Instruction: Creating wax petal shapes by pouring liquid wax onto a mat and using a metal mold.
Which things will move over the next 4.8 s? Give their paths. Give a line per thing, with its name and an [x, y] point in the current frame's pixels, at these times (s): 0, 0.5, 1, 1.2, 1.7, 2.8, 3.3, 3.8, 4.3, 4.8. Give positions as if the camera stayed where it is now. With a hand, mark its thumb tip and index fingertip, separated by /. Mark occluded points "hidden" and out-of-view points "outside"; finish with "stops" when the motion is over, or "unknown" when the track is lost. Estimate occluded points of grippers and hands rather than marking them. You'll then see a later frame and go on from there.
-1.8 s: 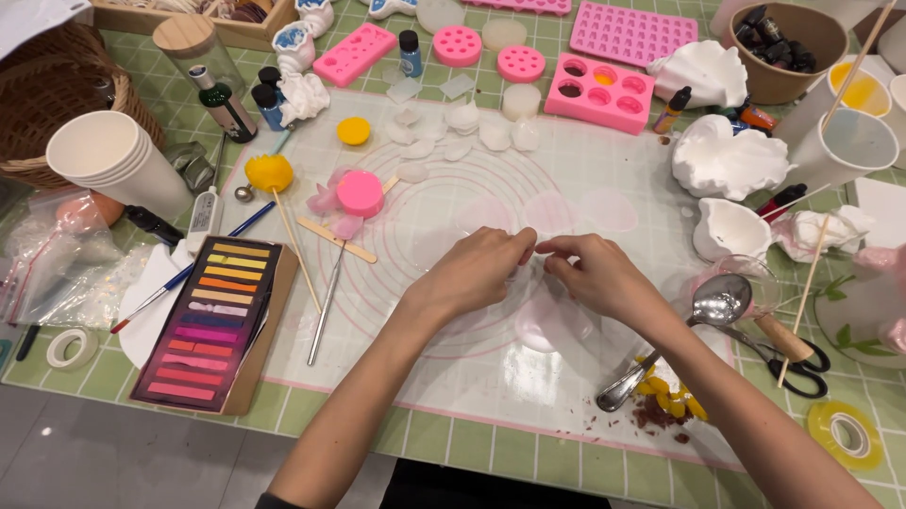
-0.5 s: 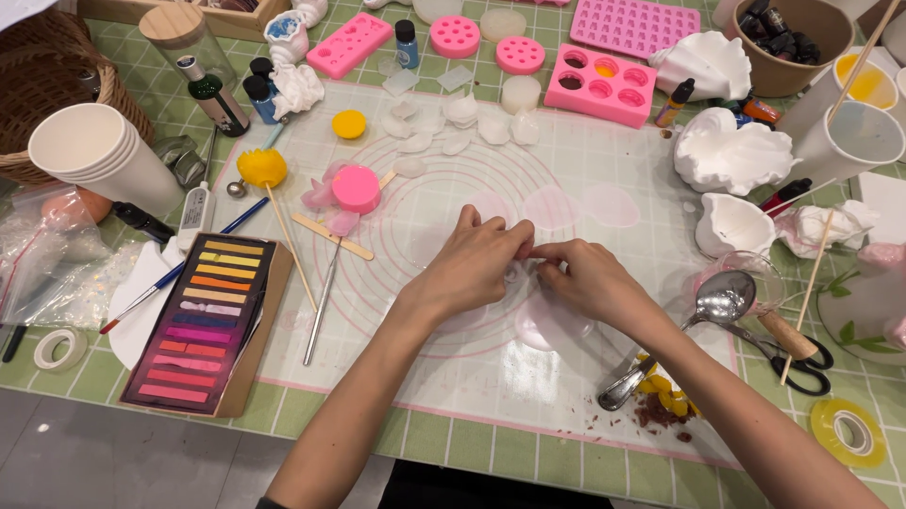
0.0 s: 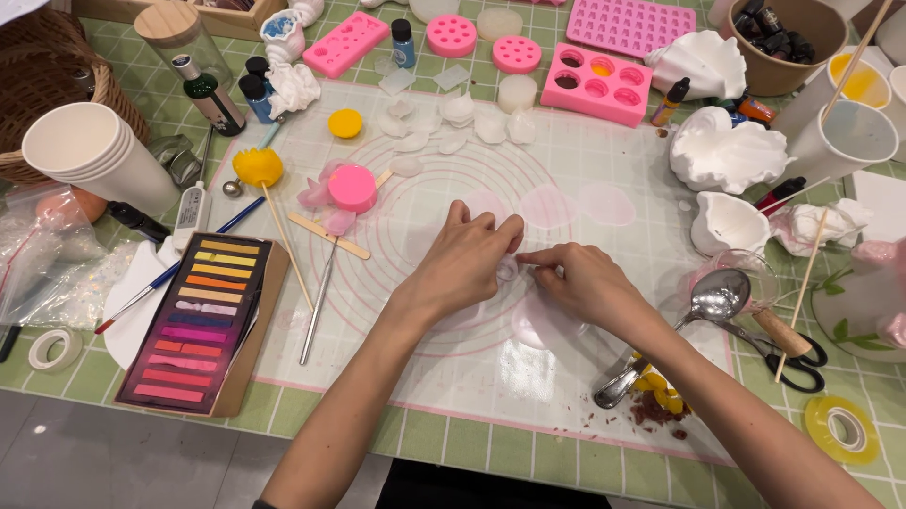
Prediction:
left hand: [484, 266]/[506, 247] [491, 271]/[514, 244] [465, 238]/[491, 221] [485, 235]/[499, 218] [472, 207]/[466, 192] [436, 179]/[431, 160] [581, 259]/[574, 235] [726, 301]/[727, 296] [778, 300]/[769, 284] [779, 285]/[769, 267]
right hand: [543, 272]/[519, 259] [535, 262]/[520, 254] [536, 256]/[523, 261] [526, 255]/[541, 259] [510, 257]/[519, 256] [546, 219]/[524, 229] [579, 231]/[555, 240] [765, 317]/[719, 310] [862, 360]/[841, 347] [864, 360]/[840, 348]

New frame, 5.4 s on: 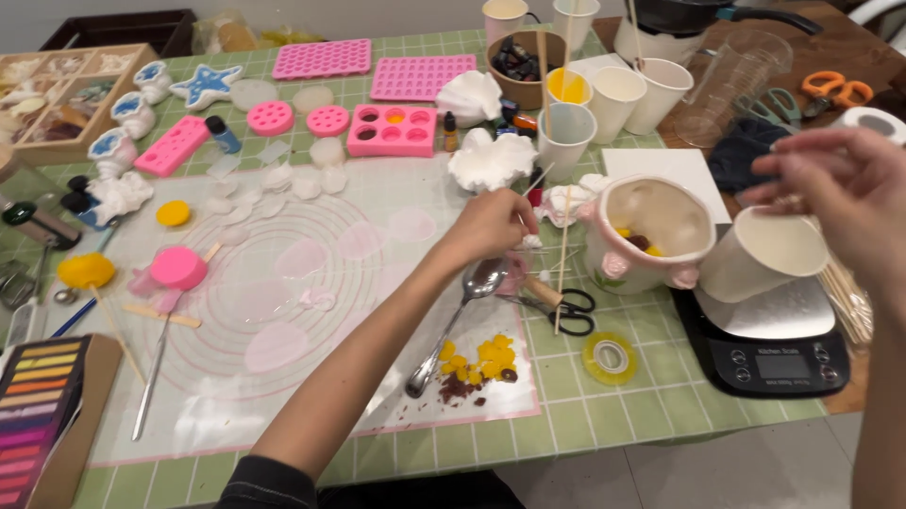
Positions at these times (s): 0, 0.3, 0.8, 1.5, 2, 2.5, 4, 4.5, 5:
white toilet paper roll: [869, 130] [869, 130] [821, 128] hidden [564, 343] [602, 370] hidden outside hidden
piece of white tissue: hidden hidden hidden hidden [619, 262] [620, 355] [581, 297] [622, 262] [444, 221]
left hand: [520, 234]/[529, 232] [601, 161]/[614, 174] [600, 134]/[606, 155] [564, 251]/[498, 147] [551, 242]/[554, 222] [579, 313]/[584, 299] [552, 294]/[568, 265] [609, 255]/[611, 255] [404, 222]/[414, 216]
right hand: [792, 155]/[783, 145] [857, 108]/[853, 105] [795, 151]/[793, 150] [734, 140]/[718, 127] [709, 293]/[697, 293] [706, 375]/[698, 360] unknown

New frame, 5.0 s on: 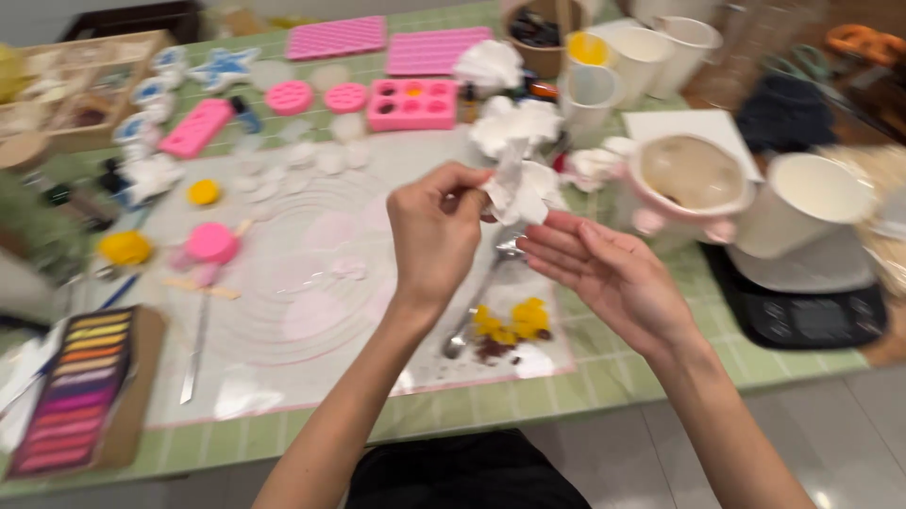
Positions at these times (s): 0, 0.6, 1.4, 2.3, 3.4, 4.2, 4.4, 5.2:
metal petal cutter: hidden outside outside outside hidden hidden hidden [372, 325]
piece of white tissue: [521, 188] [482, 305] [509, 304] [609, 318] [568, 179] [531, 193] [504, 213] hidden
left hand: [482, 189]/[491, 184] [441, 302]/[442, 276] [502, 317]/[491, 307] [576, 317]/[587, 306] [60, 208]/[61, 203] outside/[15, 220] outside [347, 368]/[353, 340]
right hand: [590, 224]/[545, 218] [519, 324]/[487, 295] [501, 345]/[495, 291] [583, 321]/[580, 300] [575, 181]/[567, 192] [556, 172]/[530, 195] [518, 193]/[504, 193] [410, 371]/[402, 387]

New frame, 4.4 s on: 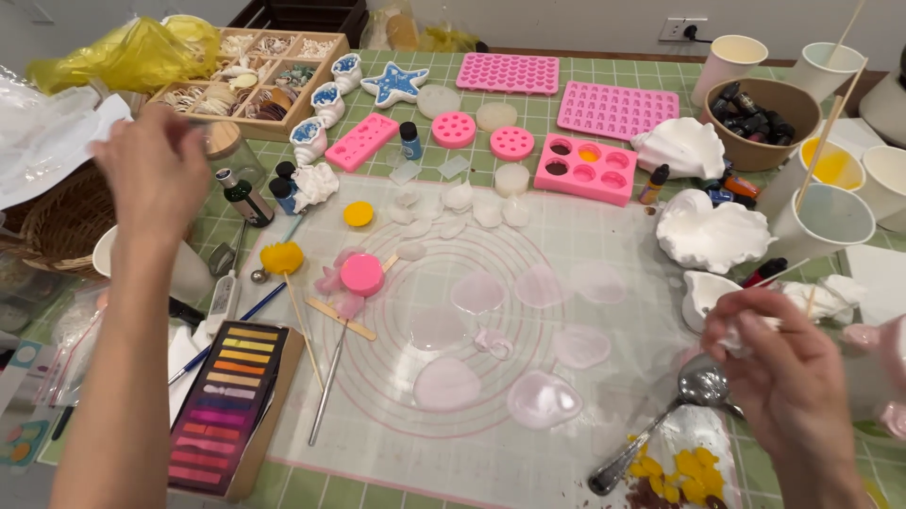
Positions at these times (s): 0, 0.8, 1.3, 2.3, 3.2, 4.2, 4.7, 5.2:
metal petal cutter: hidden [576, 454] outside [543, 402] [542, 401] [354, 306] [391, 313] [528, 286]
left hand: [191, 145]/[190, 154] outside/[573, 488] outside/[599, 496] [542, 428]/[544, 379] [544, 426]/[543, 379] [344, 328]/[340, 292] [382, 335]/[379, 298] [525, 294]/[520, 247]
right hand: [771, 318]/[744, 309] [581, 495]/[562, 506] outside [592, 401]/[581, 383] [582, 409]/[574, 392] [586, 412]/[583, 402] [579, 414]/[585, 402] [589, 410]/[588, 397]

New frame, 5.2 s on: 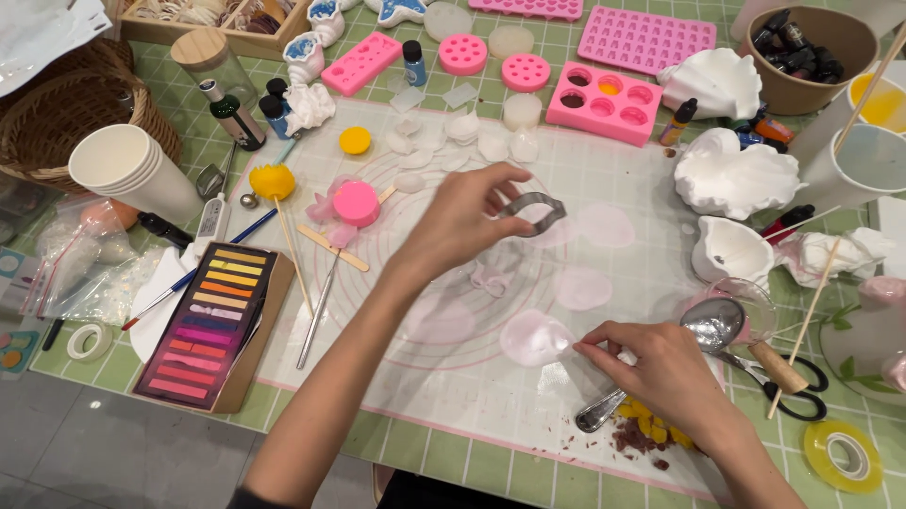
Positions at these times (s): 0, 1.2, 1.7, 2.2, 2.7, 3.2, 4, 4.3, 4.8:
metal petal cutter: [534, 213] [541, 333] [536, 335] [533, 336] [549, 329] [573, 320] [531, 322] [536, 338] [536, 340]
piece of white tissue: hidden hidden hidden hidden [613, 342] [641, 336] hidden hidden hidden
left hand: [529, 229]/[528, 178] [538, 354]/[539, 297] [537, 356]/[533, 300] [537, 357]/[529, 305] [539, 343]/[525, 297] [535, 307]/[551, 298] [528, 350]/[534, 302] [531, 362]/[541, 316] [532, 367]/[543, 322]
right hand: [585, 351]/[585, 339] [577, 353]/[570, 328] [566, 353]/[554, 317] [557, 354]/[546, 317] [564, 358]/[556, 304] [602, 333]/[592, 335] [584, 327]/[571, 295] [576, 345]/[564, 326] [581, 349]/[568, 329]

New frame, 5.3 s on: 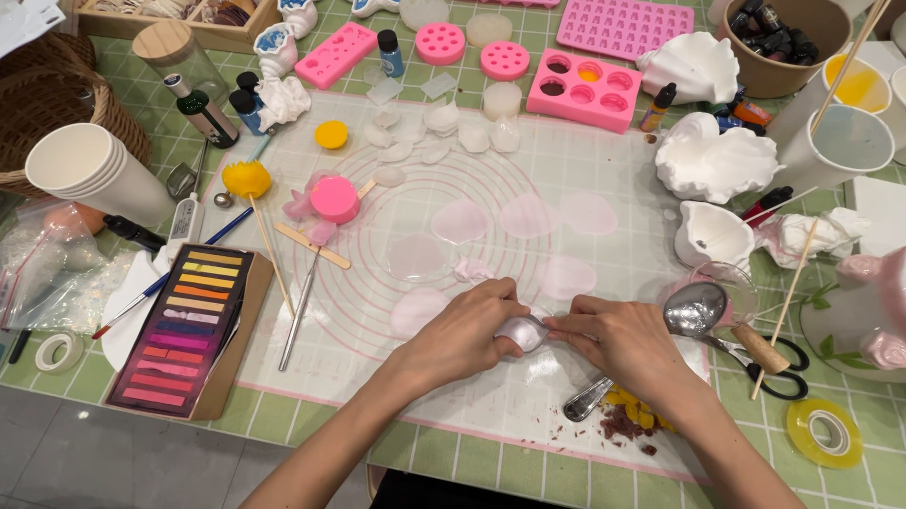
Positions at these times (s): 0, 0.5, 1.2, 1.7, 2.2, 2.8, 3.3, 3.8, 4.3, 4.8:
metal petal cutter: [521, 332] [525, 332] [520, 336] [520, 335] [521, 333] [522, 333] [516, 329] [487, 240] [525, 202] [534, 204]
left hand: [516, 358]/[526, 316] [512, 354]/[521, 314] [508, 358]/[514, 327] [505, 358]/[511, 331] [506, 364]/[514, 321] [507, 363]/[517, 318] [502, 358]/[515, 313] [477, 272]/[485, 224] [518, 222]/[523, 192] [524, 220]/[528, 194]
right hand: [566, 340]/[548, 320] [563, 336]/[549, 324] [557, 338]/[547, 326] [557, 381]/[568, 323] [558, 381]/[569, 326] [558, 380]/[567, 325] [558, 381]/[570, 325] [563, 382]/[571, 324] [576, 351]/[585, 309] [572, 206]/[570, 184]

